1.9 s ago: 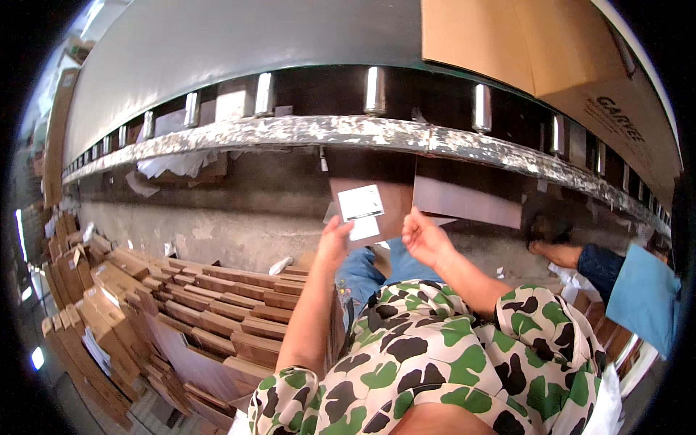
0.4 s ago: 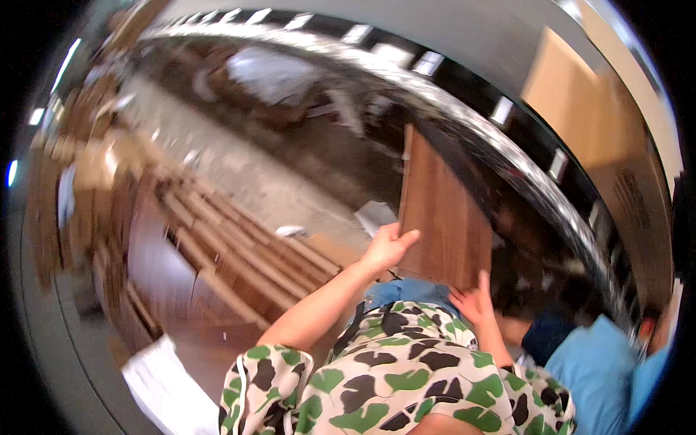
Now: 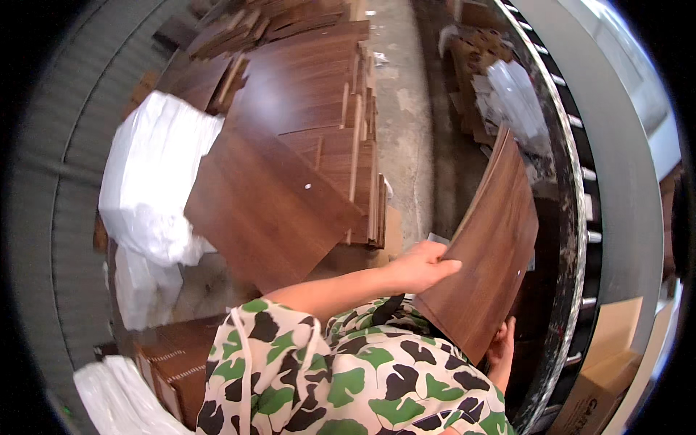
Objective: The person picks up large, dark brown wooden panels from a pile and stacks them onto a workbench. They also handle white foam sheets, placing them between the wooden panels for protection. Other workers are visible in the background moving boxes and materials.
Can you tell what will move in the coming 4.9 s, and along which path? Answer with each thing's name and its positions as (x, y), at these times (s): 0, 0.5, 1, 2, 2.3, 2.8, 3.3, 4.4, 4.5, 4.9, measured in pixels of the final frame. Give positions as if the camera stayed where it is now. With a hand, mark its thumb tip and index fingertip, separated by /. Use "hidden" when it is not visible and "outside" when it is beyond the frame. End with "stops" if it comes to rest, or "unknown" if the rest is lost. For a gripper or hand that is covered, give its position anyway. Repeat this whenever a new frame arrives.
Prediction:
dark brown wooden panels: (486, 250) (287, 198) (267, 211) (267, 224) (254, 218) (240, 207) stops
dark brown wooden panel: hidden hidden hidden (300, 112) (300, 112) (300, 112) (300, 112) (299, 84) (314, 67) (331, 55)
dark brown wooden panel: hidden hidden hidden hidden hidden hidden (330, 14) (321, 26) (321, 25) (324, 12)
left hand: (457, 266)/(445, 271) (264, 280)/(269, 282) (267, 283)/(274, 280) (214, 277)/(218, 289) (208, 260)/(212, 272) (224, 228)/(223, 231) (349, 115)/(326, 106) (355, 79)/(355, 81) (359, 61)/(358, 63) (370, 52)/(368, 57)
right hand: (514, 322)/(493, 315) (366, 180)/(371, 180) (336, 191)/(345, 173) (310, 271)/(314, 275) (297, 265)/(301, 273) (448, 149)/(446, 156) (428, 105)/(428, 111) (369, 40)/(381, 33) (370, 37)/(379, 31) (378, 21)/(380, 23)

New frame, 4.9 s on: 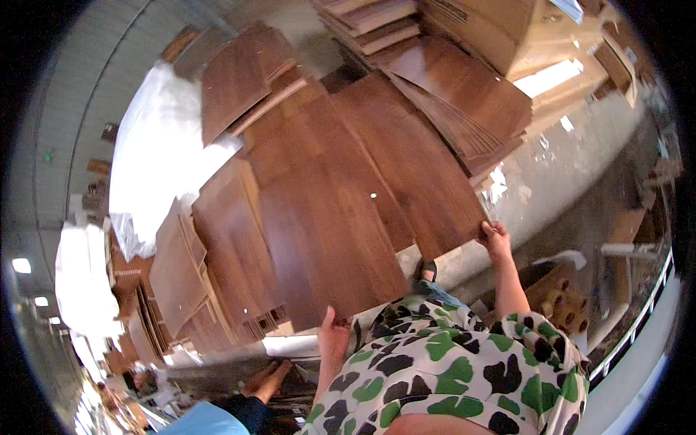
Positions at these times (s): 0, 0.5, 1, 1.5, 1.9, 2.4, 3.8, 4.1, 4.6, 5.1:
dark brown wooden panel: (332, 239) (337, 230) (346, 234) (353, 225) (350, 233) (352, 225) hidden hidden hidden hidden
dark brown wooden panel with white dot: (462, 87) (462, 87) (462, 87) (462, 87) (465, 90) (464, 117) (363, 196) (307, 232) (256, 331) (195, 300)
left hand: (331, 310)/(331, 303) (354, 297)/(365, 287) (362, 295)/(369, 287) (366, 295)/(370, 286) (363, 295)/(365, 287) (372, 286)/(373, 279) (280, 291)/(303, 255) (249, 331)/(261, 299) (252, 381)/(251, 369) (191, 329)/(194, 327)
right hand: (488, 221)/(489, 223) (516, 217)/(515, 215) (476, 184)/(487, 188) (509, 139)/(512, 142) (519, 141)/(516, 146) (501, 170)/(493, 166) (449, 304)/(455, 254) (393, 328)/(397, 272) (297, 340)/(293, 320) (200, 286)/(210, 278)

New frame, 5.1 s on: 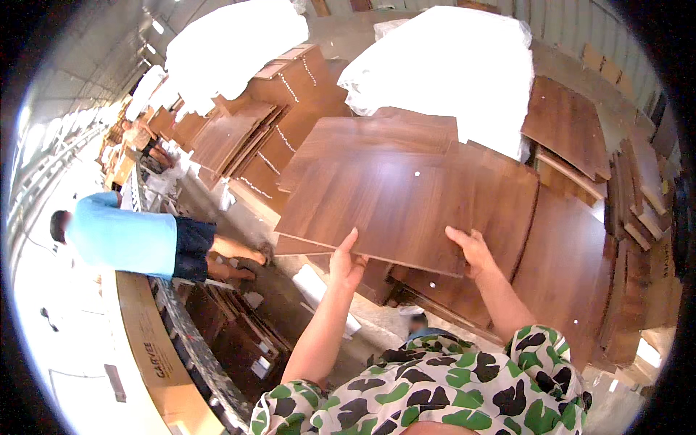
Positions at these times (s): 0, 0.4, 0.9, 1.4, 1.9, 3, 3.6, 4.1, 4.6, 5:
dark brown wooden panel with white dot: (372, 207) (374, 164) (395, 170) (396, 180) (380, 127) (373, 163) (316, 209) (285, 186) (245, 145) (231, 144)
left hand: (354, 230)/(355, 231) (316, 195)/(318, 199) (317, 150)/(306, 161) (329, 161)/(327, 166) (307, 122)/(297, 118) (309, 149)/(300, 156) (266, 203)/(262, 200) (238, 183)/(239, 190) (207, 170)/(210, 178) (198, 169)/(201, 182)
right hand: (450, 229)/(447, 228) (447, 187)/(456, 192) (455, 170)/(477, 175) (454, 185)/(470, 193) (457, 135)/(476, 136) (453, 169)/(466, 179) (392, 214)/(409, 216) (341, 174)/(368, 175) (275, 106)/(289, 109) (256, 105)/(263, 99)

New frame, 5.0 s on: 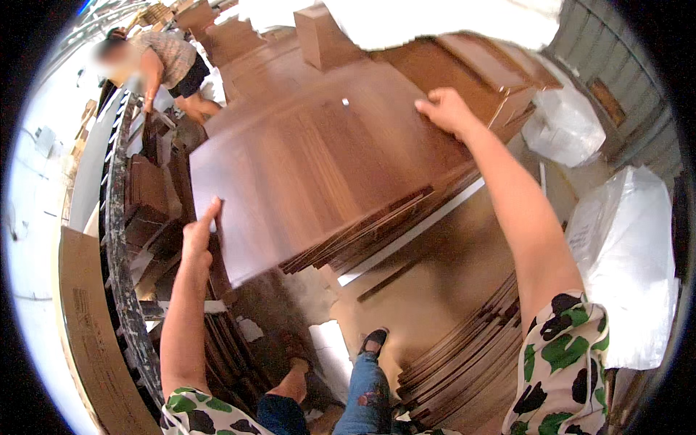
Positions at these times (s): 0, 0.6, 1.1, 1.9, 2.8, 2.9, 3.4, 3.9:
dark brown wooden panel with white dot: (321, 169) (358, 149) (358, 149) (358, 149) (358, 149) (358, 149) (358, 149) hidden
left hand: (216, 200)/(216, 215) (224, 229)/(217, 236) (422, 420)/(414, 412) outside outside outside outside outside
right hand: (418, 103)/(429, 96) (532, 288)/(530, 275) outside/(543, 434) outside outside stops

